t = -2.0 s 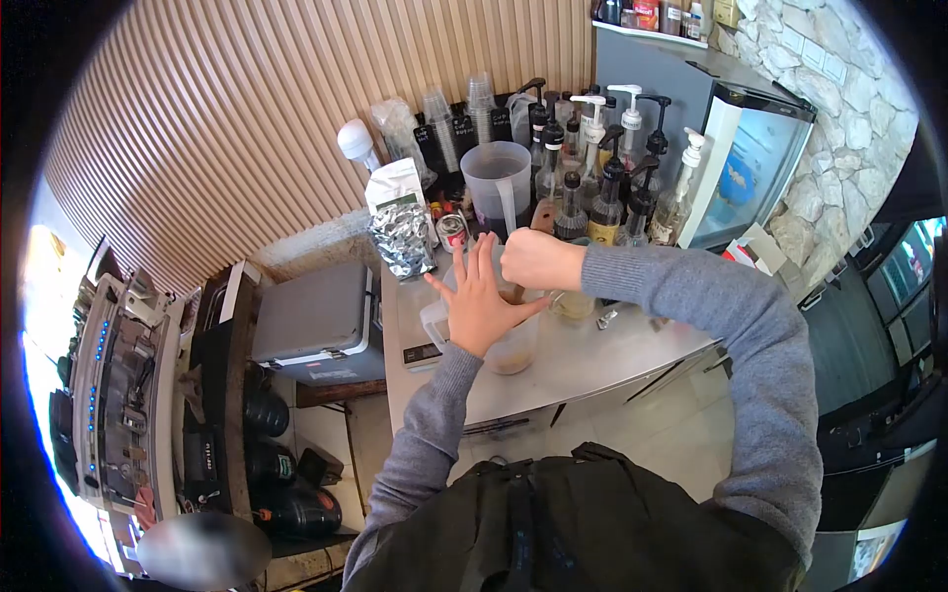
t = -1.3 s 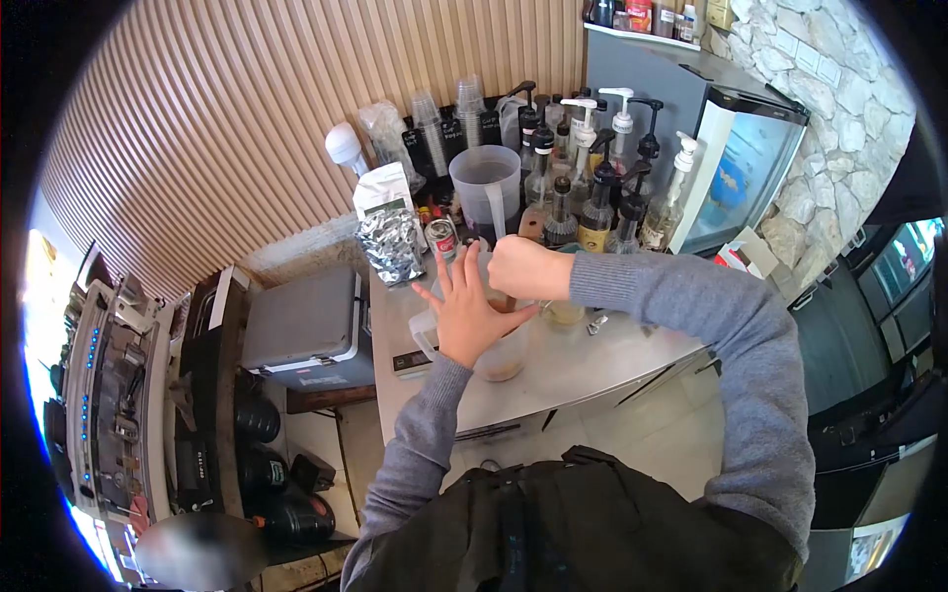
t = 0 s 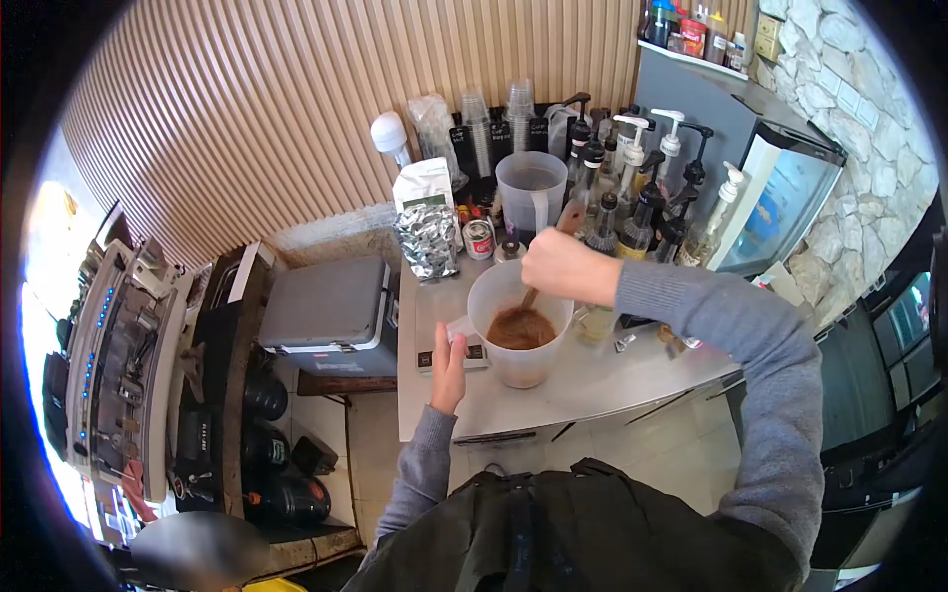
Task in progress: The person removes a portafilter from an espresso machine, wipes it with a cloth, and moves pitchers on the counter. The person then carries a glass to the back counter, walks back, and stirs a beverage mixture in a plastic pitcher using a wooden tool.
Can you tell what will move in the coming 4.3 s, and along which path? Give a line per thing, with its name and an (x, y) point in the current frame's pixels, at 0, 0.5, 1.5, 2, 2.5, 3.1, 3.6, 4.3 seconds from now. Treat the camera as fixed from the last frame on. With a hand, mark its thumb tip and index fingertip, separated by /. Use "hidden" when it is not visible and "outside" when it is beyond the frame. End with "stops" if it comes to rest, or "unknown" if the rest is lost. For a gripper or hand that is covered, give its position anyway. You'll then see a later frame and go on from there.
translucent plastic pitcher with brown mixture: (520, 323) (519, 324) (525, 334) (527, 336) (525, 342) (528, 327) (528, 322) (528, 313)
long wooden stirring tool: (550, 259) (550, 280) (567, 294) (577, 289) (577, 309) (571, 299) (564, 311) (595, 293)
left hand: (458, 336)/(448, 319) (465, 344)/(471, 346) (567, 401)/(574, 385) (535, 416)/(545, 398) (540, 385)/(491, 304) (554, 373)/(492, 311) (557, 365)/(493, 315) (567, 351)/(501, 318)
right hand: (544, 272)/(551, 273) (547, 294)/(552, 293) (558, 322)/(564, 319) (577, 303)/(583, 303) (576, 327)/(580, 327) (569, 313)/(576, 310) (568, 322)/(573, 321) (589, 314)/(594, 318)

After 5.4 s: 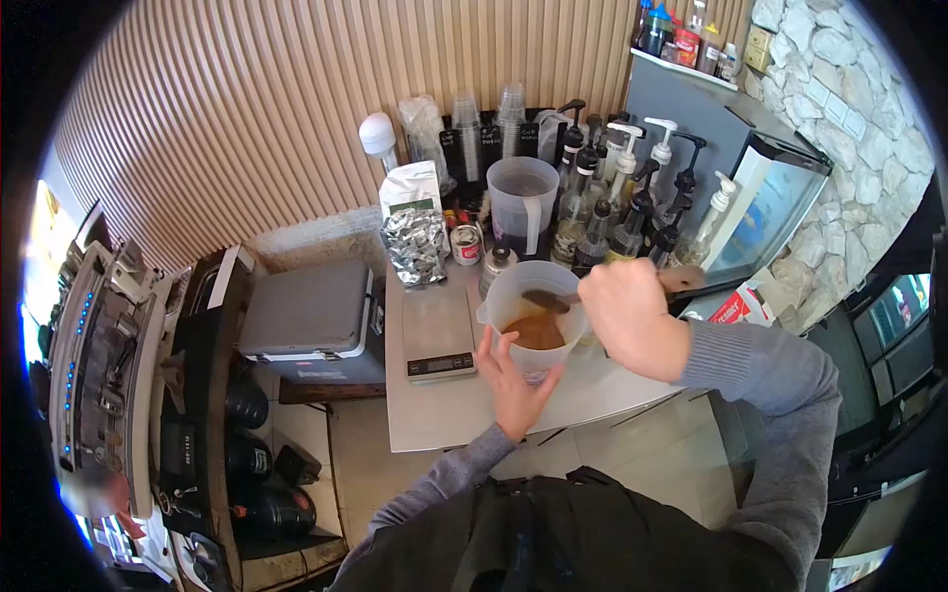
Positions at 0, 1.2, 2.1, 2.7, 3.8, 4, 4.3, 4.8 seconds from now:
translucent plastic pitcher with brown mixture: (532, 318) (534, 332) (534, 334) (522, 340) (535, 353) (537, 354) (535, 353) (532, 342)
long wooden stirring tool: (607, 290) (607, 286) (584, 307) (561, 306) (567, 305) (568, 293) (576, 304) (559, 283)
left hand: (554, 367)/(511, 333) (494, 288)/(507, 279) (488, 288)/(511, 282) (466, 325)/(481, 306) (544, 384)/(522, 292) (544, 384)/(520, 294) (543, 381)/(518, 296) (556, 360)/(506, 298)
right hand: (612, 307)/(610, 312) (606, 309)/(614, 315) (584, 320)/(595, 319) (561, 319)/(568, 316) (581, 308)/(585, 303) (581, 296)/(585, 291) (590, 298)/(597, 297) (601, 253)/(615, 248)

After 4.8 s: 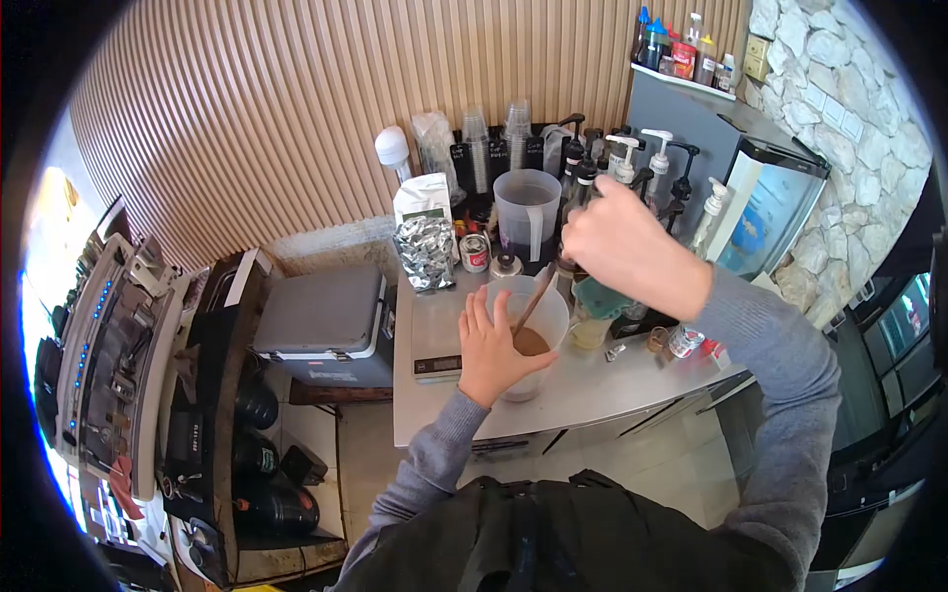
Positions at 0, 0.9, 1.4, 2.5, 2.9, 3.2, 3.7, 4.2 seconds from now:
translucent plastic pitcher with brown mixture: (527, 334) (517, 351) stops
long wooden stirring tool: (548, 275) (536, 308) (556, 311) (543, 299) (558, 316) (539, 303) (544, 310) (551, 314)
left hand: (551, 353)/(503, 293) (558, 355)/(521, 276) (559, 333)/(511, 276) stops
right hand: (586, 247)/(599, 242) (514, 266)/(527, 299) (534, 283)/(545, 315) (527, 259)/(535, 296) (535, 272)/(553, 313) (520, 254)/(534, 288) (523, 267)/(535, 302) (538, 258)/(544, 295)

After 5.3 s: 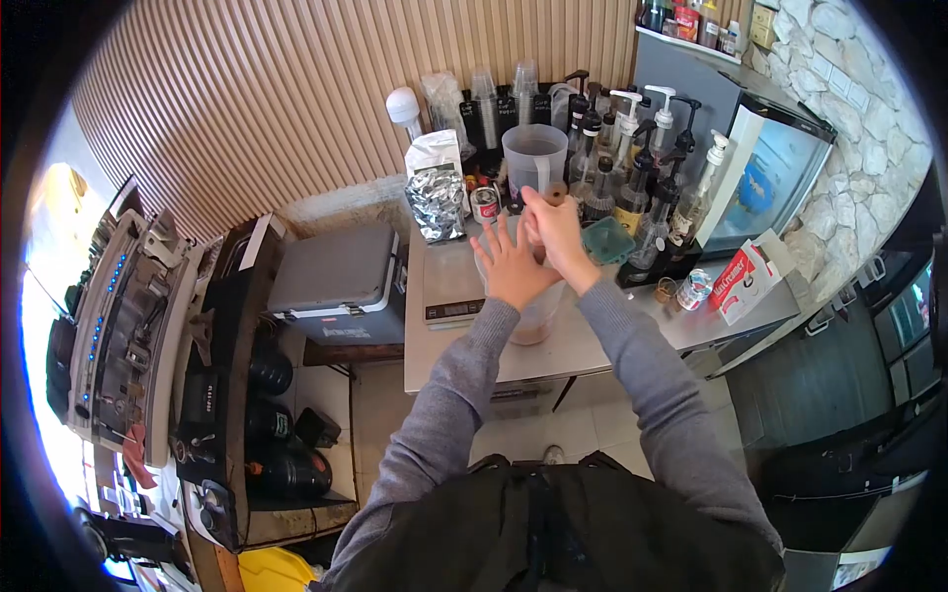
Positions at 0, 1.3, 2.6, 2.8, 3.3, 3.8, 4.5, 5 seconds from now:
long wooden stirring tool: (545, 232) (556, 240) (564, 242) (540, 228) (566, 242) (540, 221) stops
right hand: (528, 189)/(534, 221) (539, 196)/(545, 224) (550, 195)/(558, 232) (517, 190)/(526, 222) (554, 185)/(565, 220) (527, 161)/(534, 193) (528, 173)/(535, 206) (520, 187)/(529, 222)

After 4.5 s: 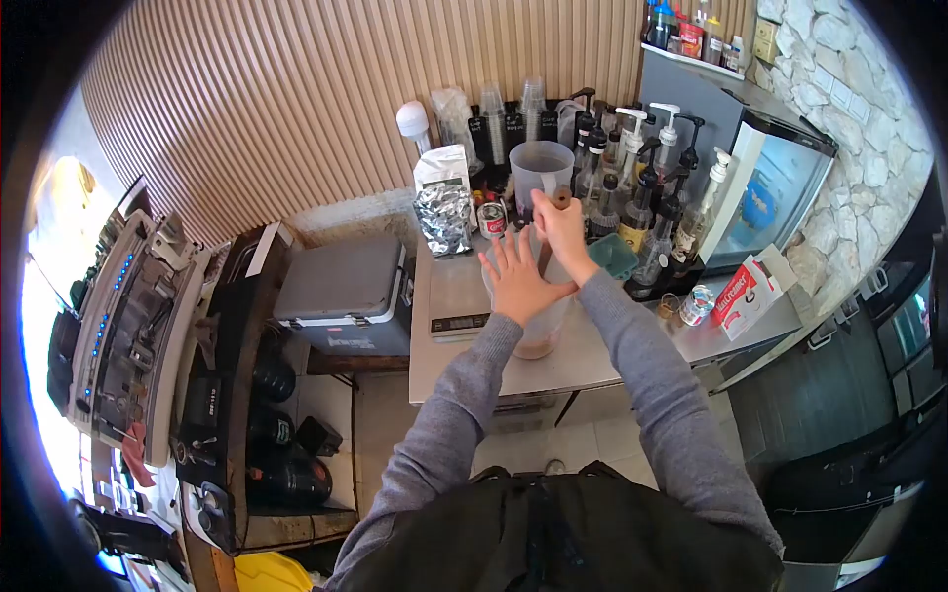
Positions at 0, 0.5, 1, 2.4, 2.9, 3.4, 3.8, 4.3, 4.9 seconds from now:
long wooden stirring tool: (548, 246) (546, 244) (570, 263) (570, 262) (546, 249) (552, 253) (569, 255) (540, 239) (545, 248)
right hand: (535, 190)/(541, 223) (528, 204)/(536, 238) (556, 217)/(563, 253) (559, 210)/(569, 245) (533, 194)/(538, 228) (538, 202)/(545, 234) (566, 199)/(568, 229) (525, 185)/(528, 215) (528, 201)/(533, 233)

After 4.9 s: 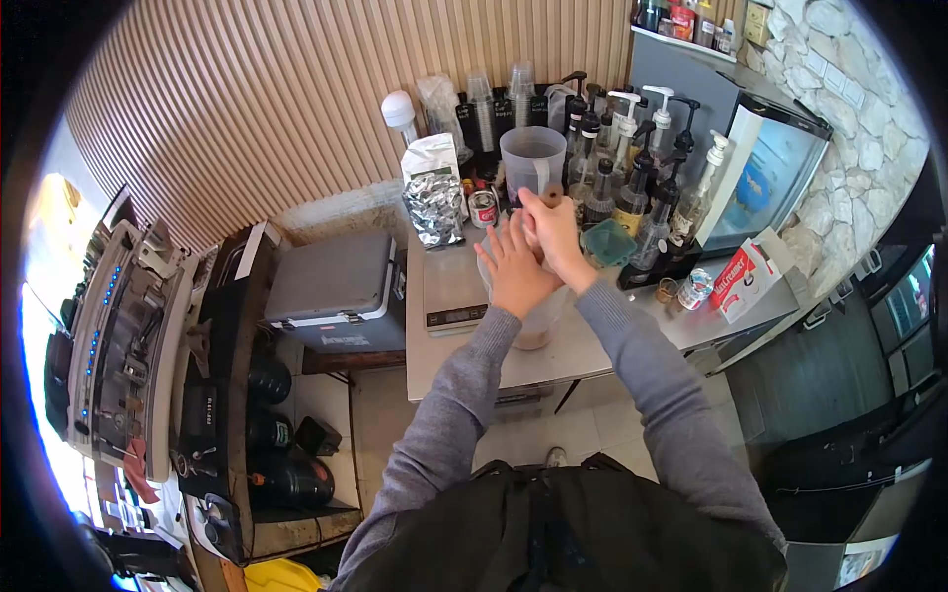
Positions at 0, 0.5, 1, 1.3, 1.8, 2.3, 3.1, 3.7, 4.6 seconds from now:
long wooden stirring tool: (544, 237) (572, 252) (545, 232) (575, 249) (551, 233) (545, 235) (543, 236) (557, 246) (540, 228)
right hand: (524, 189)/(530, 222) (559, 199)/(563, 236) (529, 173)/(536, 206) (565, 198)/(570, 231) (541, 172)/(543, 205) (530, 186)/(533, 219) (529, 178)/(535, 211) (541, 199)/(549, 230) (518, 183)/(526, 213)

